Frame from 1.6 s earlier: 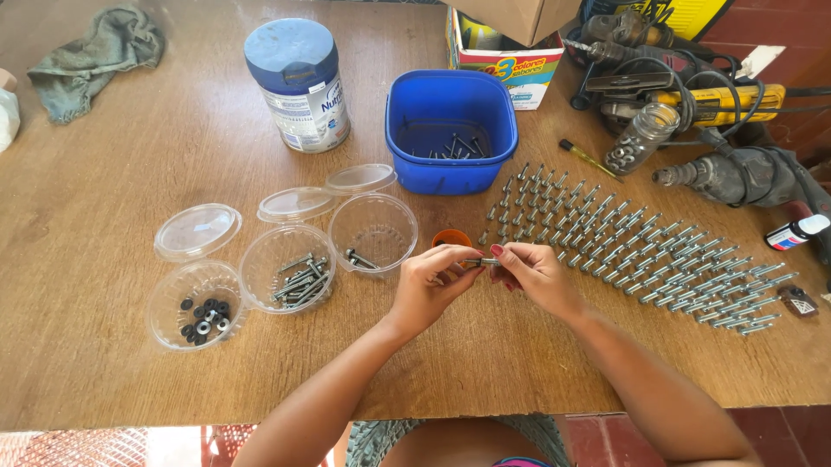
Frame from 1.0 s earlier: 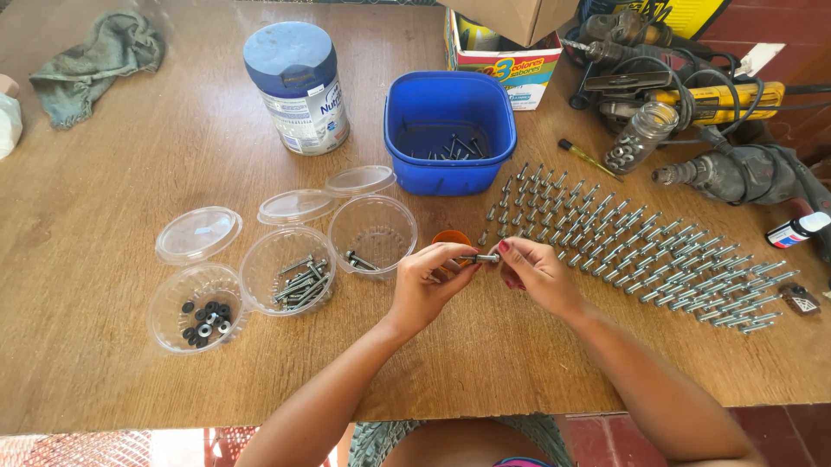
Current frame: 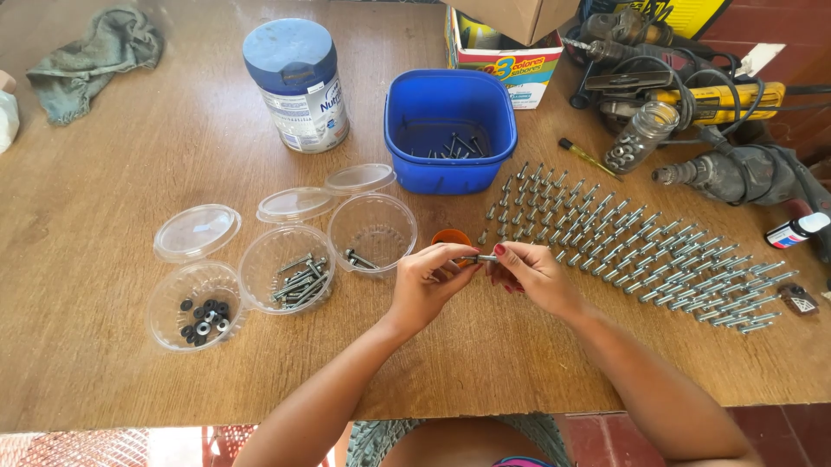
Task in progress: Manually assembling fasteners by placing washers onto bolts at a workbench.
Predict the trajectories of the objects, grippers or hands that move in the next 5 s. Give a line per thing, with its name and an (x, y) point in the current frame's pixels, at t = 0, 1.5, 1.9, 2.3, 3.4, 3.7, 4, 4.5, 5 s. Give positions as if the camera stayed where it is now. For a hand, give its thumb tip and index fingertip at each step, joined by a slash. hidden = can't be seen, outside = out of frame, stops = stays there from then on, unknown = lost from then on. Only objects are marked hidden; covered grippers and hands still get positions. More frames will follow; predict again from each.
right hand: (499, 246)/(489, 276) (493, 259)/(494, 242) (496, 247)/(489, 260) (494, 262)/(494, 247) (509, 240)/(487, 259) (497, 251)/(489, 256) (495, 261)/(496, 245) (501, 243)/(494, 272) (493, 262)/(496, 244)

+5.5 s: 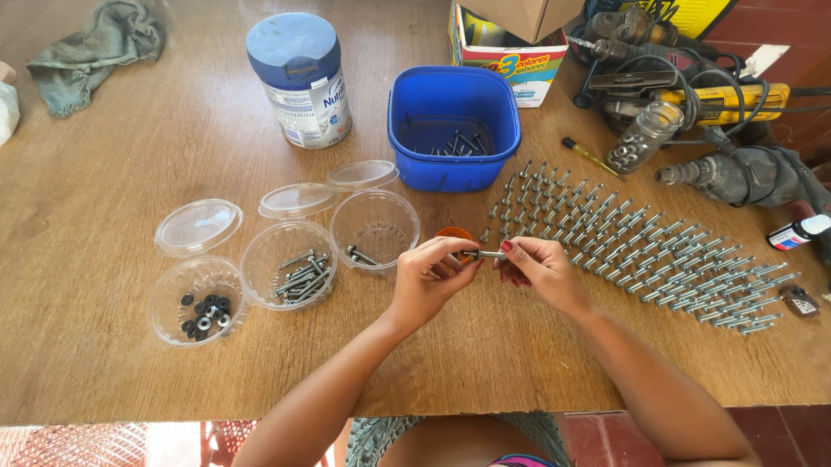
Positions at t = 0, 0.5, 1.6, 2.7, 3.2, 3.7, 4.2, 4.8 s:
right hand: (505, 242)/(496, 266) (497, 261)/(497, 246) (498, 256)/(499, 243) (497, 254)/(490, 249) (507, 243)/(496, 260) (504, 247)/(495, 240) (499, 253)/(501, 237) (496, 252)/(499, 233)

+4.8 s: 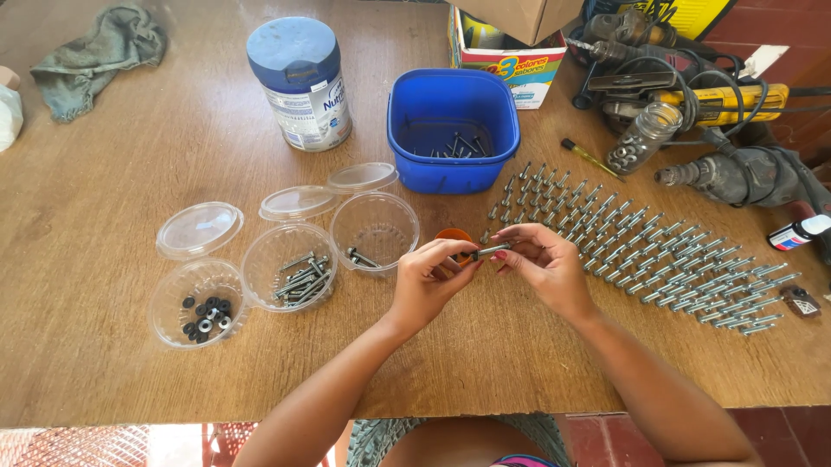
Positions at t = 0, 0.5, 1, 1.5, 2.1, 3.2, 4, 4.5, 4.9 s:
silver bolt: (492, 249) (486, 258) (489, 253) (496, 251) (491, 255) (500, 239) (445, 249) (331, 268) hidden
black rubber washer: (474, 256) (476, 257) (473, 254) (473, 254) (476, 257) (476, 257) (271, 307) hidden hidden
left hand: (478, 263)/(477, 250) (477, 263)/(479, 251) (477, 261)/(475, 250) (477, 260)/(475, 247) (476, 266)/(478, 255) (480, 266)/(480, 250) (282, 313)/(270, 298) (186, 306)/(168, 298) (182, 317)/(159, 311)
right hand: (496, 253)/(498, 234) (498, 258)/(482, 256) (498, 257)/(497, 241) (499, 255)/(503, 237) (501, 249)/(495, 247) (509, 244)/(511, 230) (451, 253)/(452, 238) (338, 268)/(328, 256) (277, 281)/(275, 271)

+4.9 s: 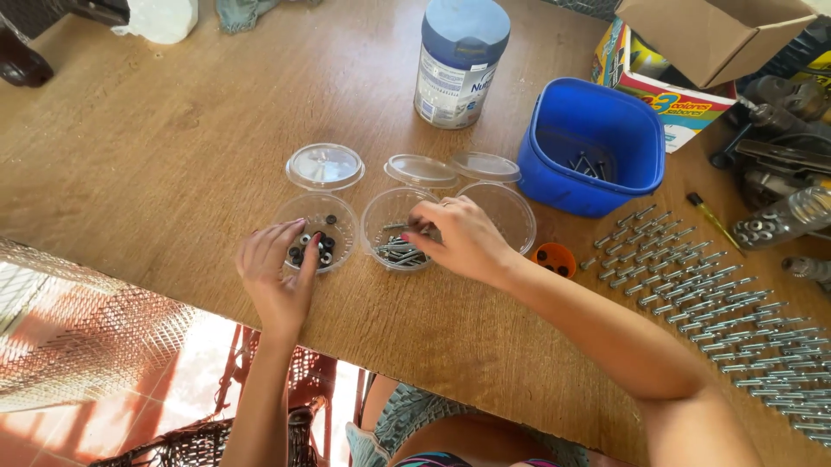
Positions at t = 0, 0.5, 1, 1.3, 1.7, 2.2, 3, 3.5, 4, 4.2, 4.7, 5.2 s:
silver bolt with black washer: (479, 226) (472, 220) (501, 214) (595, 229) (628, 262) (615, 262) (613, 268) stops
left hand: (317, 238)/(304, 225) (369, 241)/(361, 226) (494, 254)/(497, 237) (589, 229)/(581, 208) (619, 254)/(610, 263) (607, 257)/(608, 258) (608, 259)/(608, 279) (612, 264)/(612, 283) (605, 258)/(604, 280) stops
right hand: (411, 235)/(411, 225) (463, 232)/(469, 227) (496, 224)/(502, 208) (621, 232)/(629, 216) (653, 278)/(664, 251) (642, 279)/(645, 260) (637, 274)/(626, 261) (641, 275)/(625, 283) (622, 279)/(636, 262) (628, 279)/(625, 271) (622, 282)/(627, 262) (629, 276)/(630, 268)

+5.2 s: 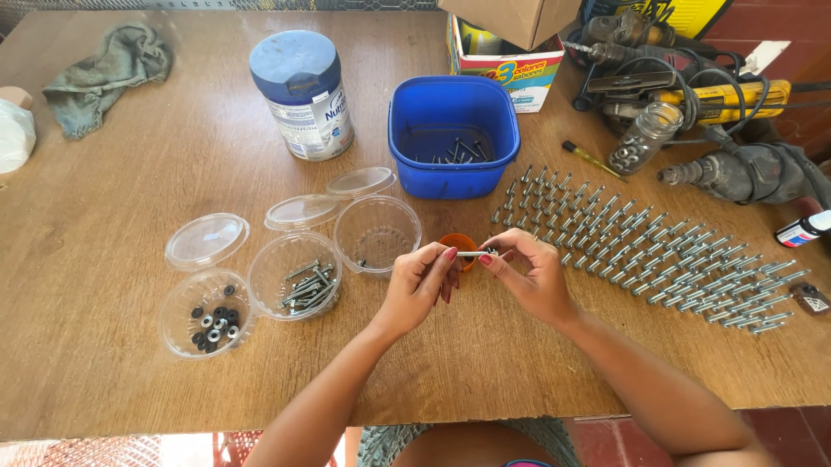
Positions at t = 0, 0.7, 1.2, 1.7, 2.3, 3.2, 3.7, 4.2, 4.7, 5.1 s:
right hand: (482, 256)/(483, 247) (474, 264)/(475, 248) (488, 252)/(492, 294) (472, 265)/(473, 250) (491, 250)/(485, 288) (482, 270)/(481, 245) (477, 268)/(492, 233) (485, 260)/(484, 232) (476, 269)/(497, 225) (484, 265)/(498, 227)

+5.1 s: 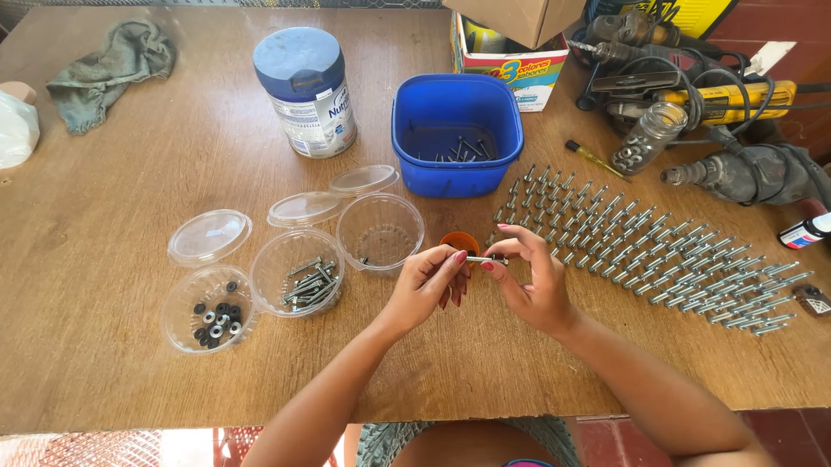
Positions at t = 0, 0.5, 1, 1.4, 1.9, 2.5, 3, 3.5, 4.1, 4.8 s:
right hand: (489, 264)/(504, 225) (476, 268)/(490, 231) (488, 264)/(491, 230) (498, 253)/(476, 232) (483, 266)/(495, 225) (485, 265)/(498, 218) (484, 268)/(489, 232) (482, 269)/(496, 225) (497, 261)/(483, 241) (477, 267)/(478, 262)

